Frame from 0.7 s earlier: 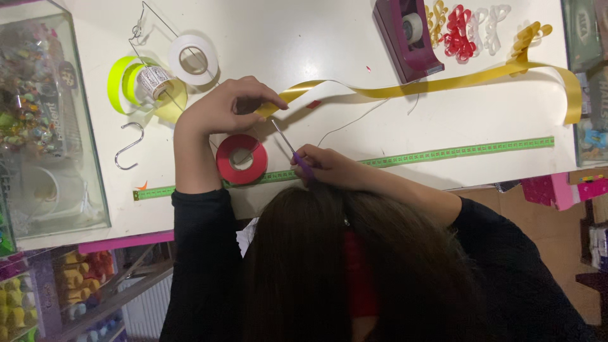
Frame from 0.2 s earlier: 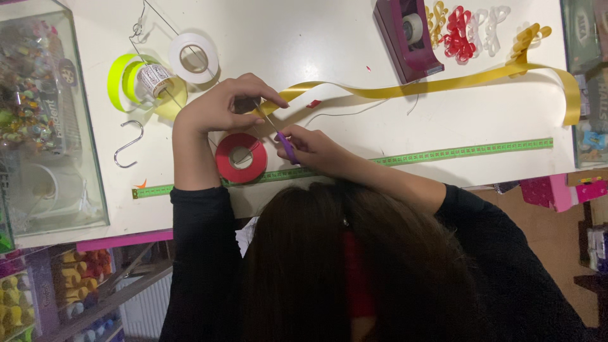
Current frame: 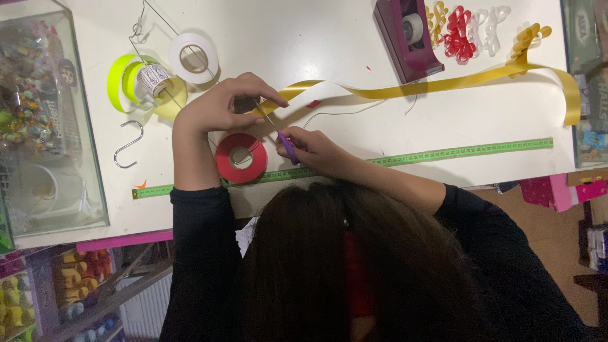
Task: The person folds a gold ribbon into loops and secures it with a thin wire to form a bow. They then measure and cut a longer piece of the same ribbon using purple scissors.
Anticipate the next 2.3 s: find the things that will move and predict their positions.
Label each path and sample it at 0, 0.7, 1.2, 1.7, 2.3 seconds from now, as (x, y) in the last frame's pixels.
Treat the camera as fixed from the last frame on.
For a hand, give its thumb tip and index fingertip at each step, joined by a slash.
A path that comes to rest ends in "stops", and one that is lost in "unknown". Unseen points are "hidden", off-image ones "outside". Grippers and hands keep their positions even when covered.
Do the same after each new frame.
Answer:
purple scissors: (281, 138) (280, 135) (278, 134) (289, 140) (352, 130)
long gold ribbon: (418, 88) (420, 88) (418, 89) (421, 89) (456, 85)
left hand: (263, 124)/(277, 104) (263, 125)/(278, 103) (262, 125)/(277, 102) (263, 130)/(277, 102) (282, 76)/(295, 65)
right hand: (278, 151)/(277, 144) (272, 146)/(274, 143) (273, 147)/(273, 141) (287, 155)/(287, 147) (366, 140)/(366, 129)

